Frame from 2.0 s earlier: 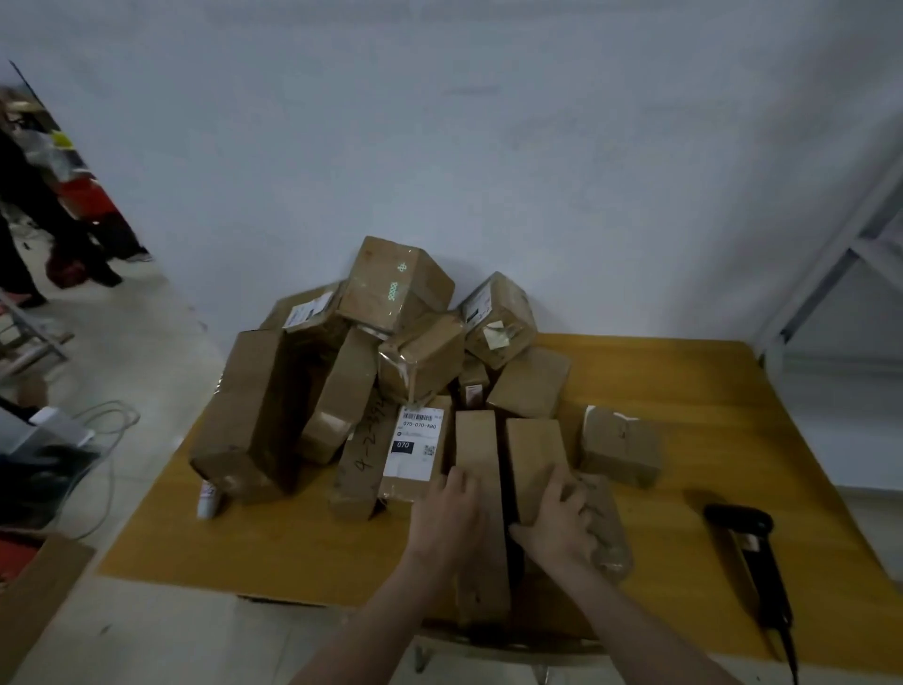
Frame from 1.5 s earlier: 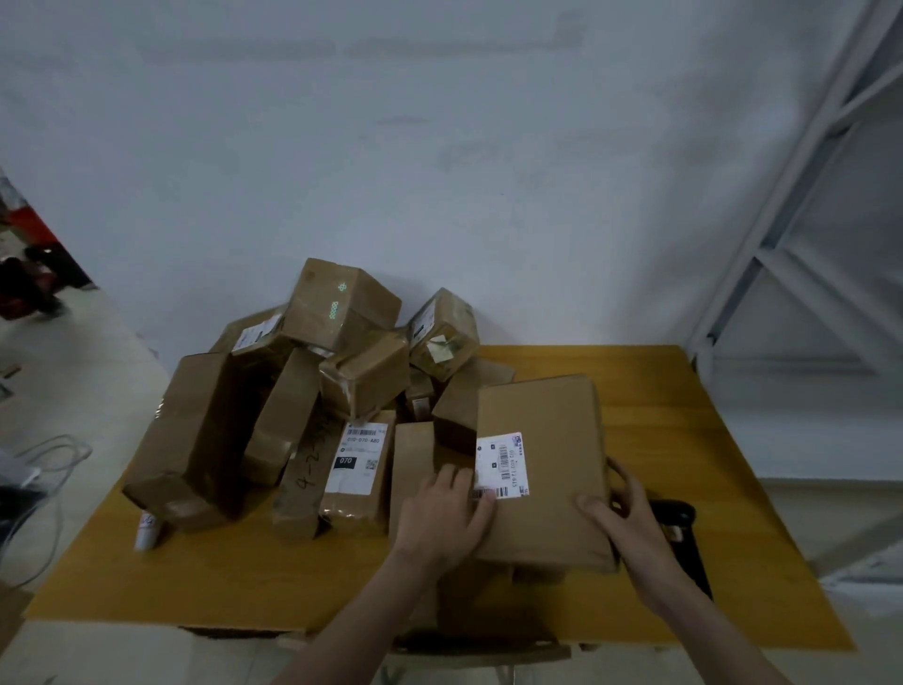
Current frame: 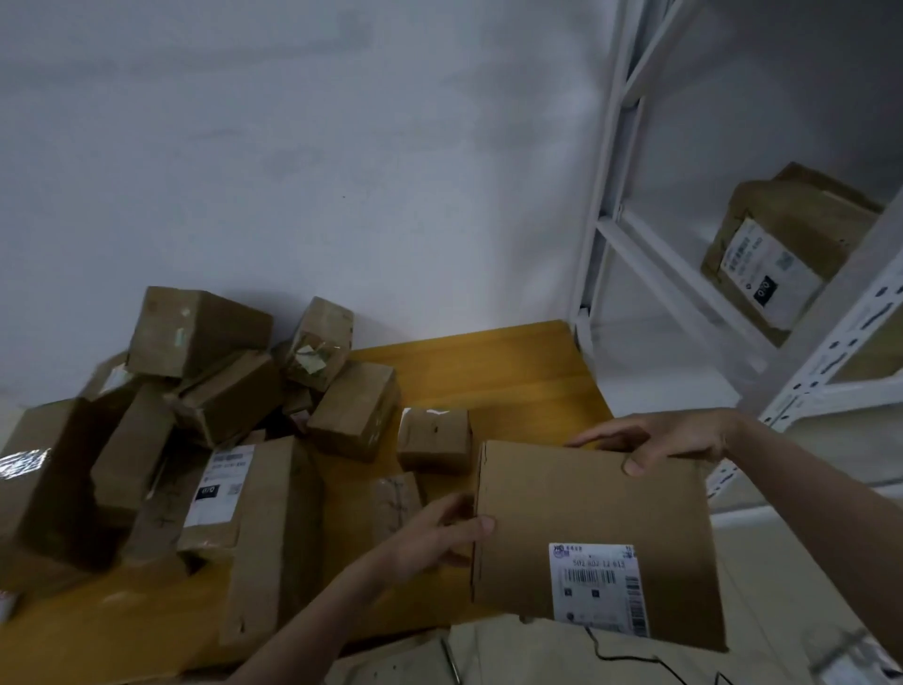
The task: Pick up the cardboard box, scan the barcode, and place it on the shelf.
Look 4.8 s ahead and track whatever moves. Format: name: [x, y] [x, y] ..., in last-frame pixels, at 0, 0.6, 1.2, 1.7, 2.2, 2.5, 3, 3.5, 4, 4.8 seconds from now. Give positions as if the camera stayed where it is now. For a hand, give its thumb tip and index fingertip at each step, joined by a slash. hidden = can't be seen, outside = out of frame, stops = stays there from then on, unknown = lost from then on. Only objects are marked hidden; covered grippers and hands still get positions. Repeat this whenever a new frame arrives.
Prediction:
flat cardboard box with small white label: [595, 541] [454, 424] [445, 426] [498, 413] [523, 412] [526, 420] [503, 464] [550, 496] outside outside
black handheld barcode scanner: hidden [544, 519] [560, 499] [571, 497] [591, 497] [629, 501] [617, 504] [627, 515] stops
left hand: [494, 518]/[486, 493] [385, 433]/[377, 421] [380, 427]/[371, 417] [440, 424]/[427, 405] [466, 427]/[450, 404] [470, 435]/[446, 414] [445, 495]/[415, 479] [486, 525]/[455, 494] [742, 679]/[680, 602] outside
right hand: [619, 471]/[568, 443] [534, 513]/[548, 513] [557, 523]/[559, 502] [560, 534]/[555, 500] [575, 540]/[575, 517] [608, 539]/[605, 507] [605, 516]/[605, 513] [633, 453]/[627, 451] outside unknown

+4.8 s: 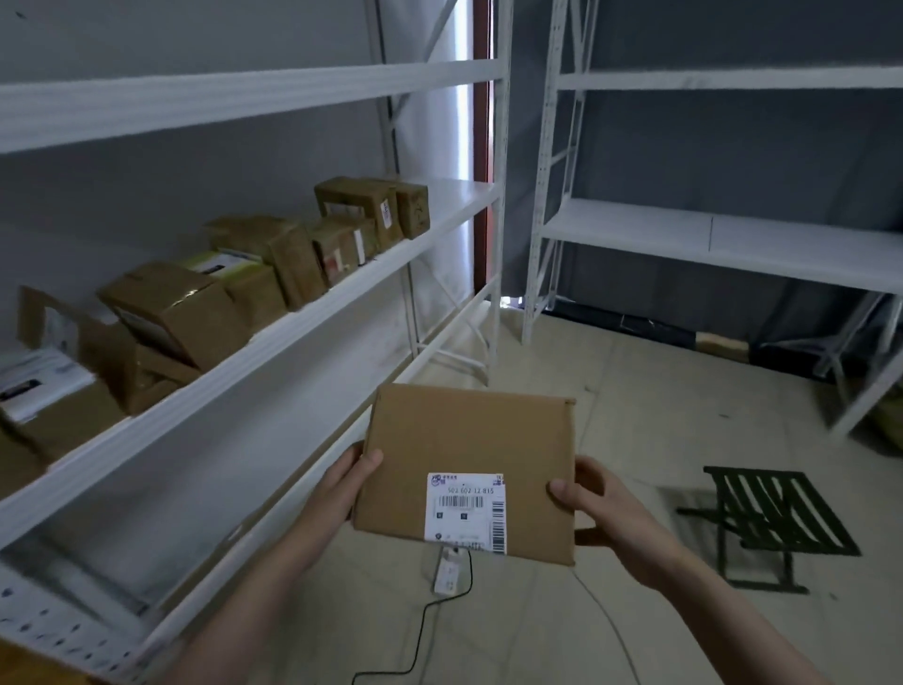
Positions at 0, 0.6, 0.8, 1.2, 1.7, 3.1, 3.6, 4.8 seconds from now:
flat cardboard box with small white label: [468, 472] [534, 273] [525, 247] [492, 185] [428, 178] hidden hidden hidden
left hand: [383, 450]/[392, 440] [481, 254]/[486, 257] [476, 230]/[479, 236] [447, 223]/[440, 225] [435, 238]/[426, 245] [344, 624]/[321, 653] outside unknown
right hand: [545, 488]/[546, 463] [579, 270]/[579, 278] [561, 240]/[565, 249] [504, 194]/[520, 179] [431, 204]/[446, 182] [335, 512]/[309, 516] outside unknown

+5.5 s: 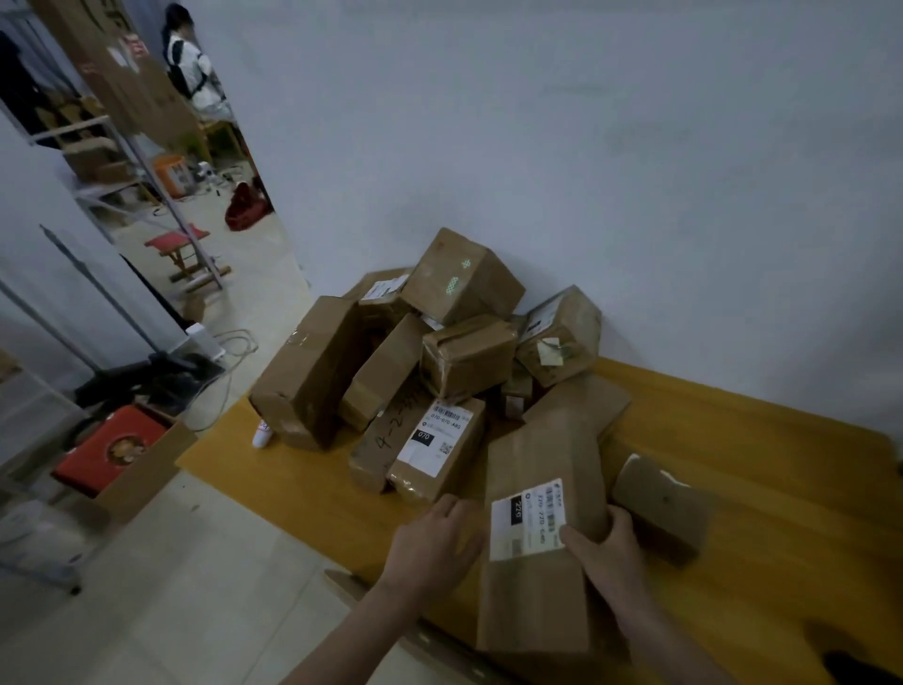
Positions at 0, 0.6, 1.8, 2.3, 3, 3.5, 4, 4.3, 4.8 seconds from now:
long taped cardboard box labeled 220: [543, 530] outside [843, 619] [728, 574] [739, 560] [745, 559] [743, 602] [780, 655] outside
black handheld barcode scanner: [861, 669] [861, 669] [861, 669] outside outside outside outside outside outside
left hand: [490, 523]/[485, 495] [778, 548]/[687, 474] [790, 649]/[688, 544] [683, 611]/[600, 526] [670, 569]/[640, 507] [671, 567]/[639, 506] [703, 646]/[615, 551] outside/[625, 588] outside
right hand: [556, 525]/[594, 503] outside outside outside outside outside [835, 668]/[836, 657] outside unknown

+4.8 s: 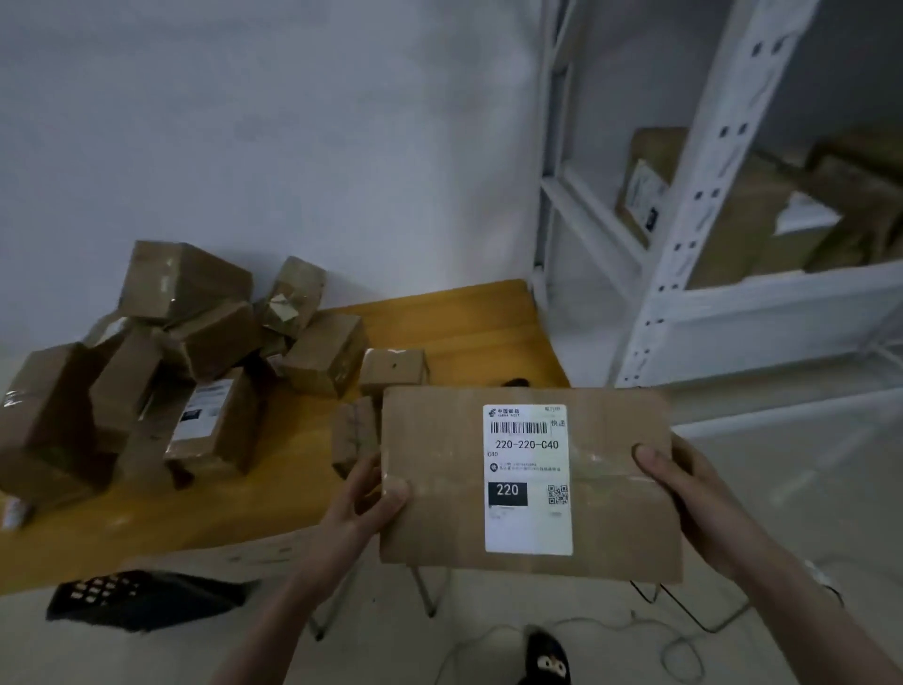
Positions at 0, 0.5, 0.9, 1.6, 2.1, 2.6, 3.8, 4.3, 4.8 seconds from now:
long taped cardboard box labeled 220: [529, 483] outside outside outside outside outside hidden hidden hidden
left hand: [416, 495]/[403, 443] outside outside outside outside outside outside outside outside/[759, 667]
right hand: [636, 455]/[621, 430] outside outside outside outside outside outside outside [729, 580]/[676, 552]

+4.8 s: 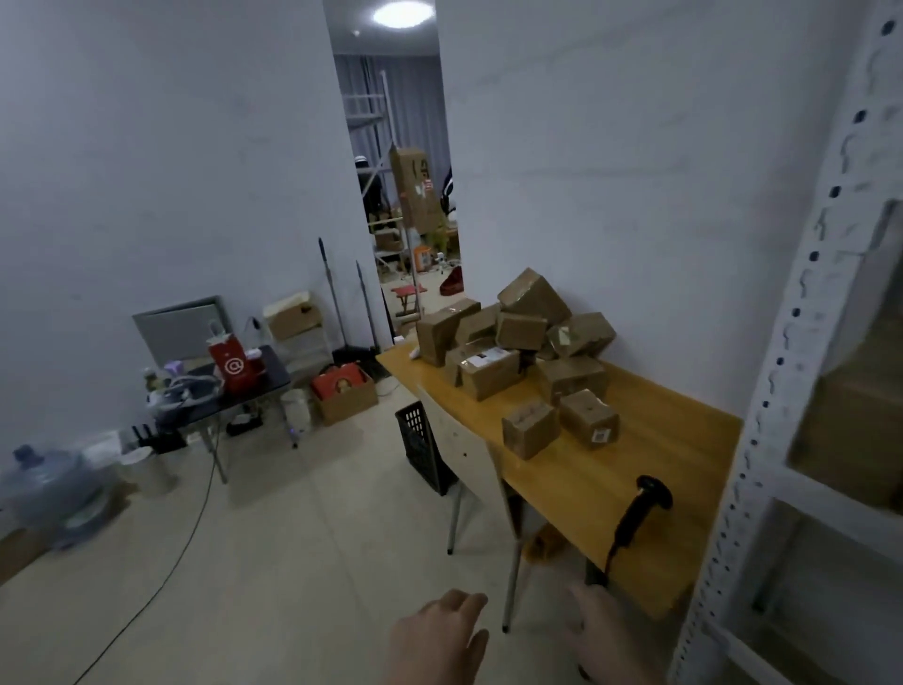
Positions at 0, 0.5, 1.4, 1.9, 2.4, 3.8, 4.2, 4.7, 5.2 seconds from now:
small cardboard box labeled 150 and 3-1-3: [531, 428] [531, 428] [536, 411] [563, 401] [570, 407] [566, 406] [552, 403] [634, 501] outside
black handheld barcode scanner: [639, 511] [639, 511] [639, 511] [639, 511] [641, 507] [620, 463] [619, 501] stops
left hand: [498, 619]/[498, 577] [487, 419]/[491, 416] [512, 390]/[517, 389] [541, 384]/[554, 387] [552, 401]/[558, 396] [550, 407]/[551, 393] [534, 401]/[539, 389] [601, 490]/[618, 474] outside
right hand: [566, 611]/[568, 583] [532, 471]/[542, 467] [530, 403]/[560, 410] [561, 403]/[585, 404] [638, 512]/[657, 538] [605, 472]/[611, 470] [606, 499]/[621, 511] [629, 488]/[663, 499] outside

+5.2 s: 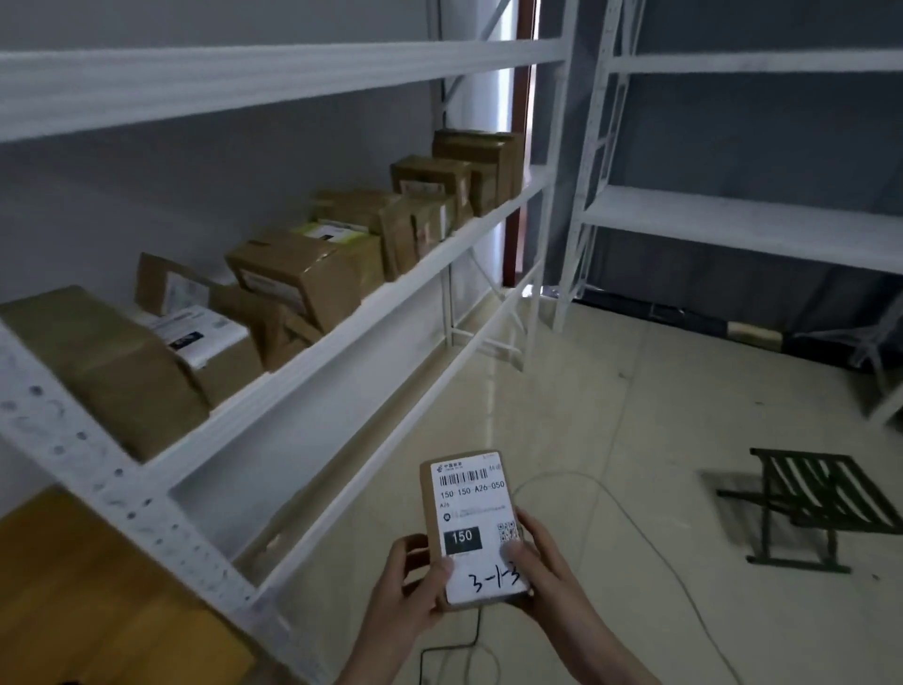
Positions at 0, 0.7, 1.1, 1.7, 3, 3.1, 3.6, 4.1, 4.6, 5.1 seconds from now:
small cardboard box labeled 150 and 3-1-3: [474, 528] [640, 324] [618, 231] [568, 176] hidden hidden hidden hidden hidden hidden
left hand: [460, 559]/[442, 547] [618, 334]/[613, 335] [604, 238]/[598, 240] [559, 190]/[554, 197] [555, 353]/[541, 366] [589, 397]/[575, 410] [700, 550]/[682, 582] outside outside outside
right hand: [500, 558]/[498, 512] [662, 335]/[657, 319] [636, 233]/[626, 230] [577, 172]/[575, 169] [537, 316]/[518, 317] [547, 346]/[531, 352] [585, 514]/[566, 527] outside outside outside

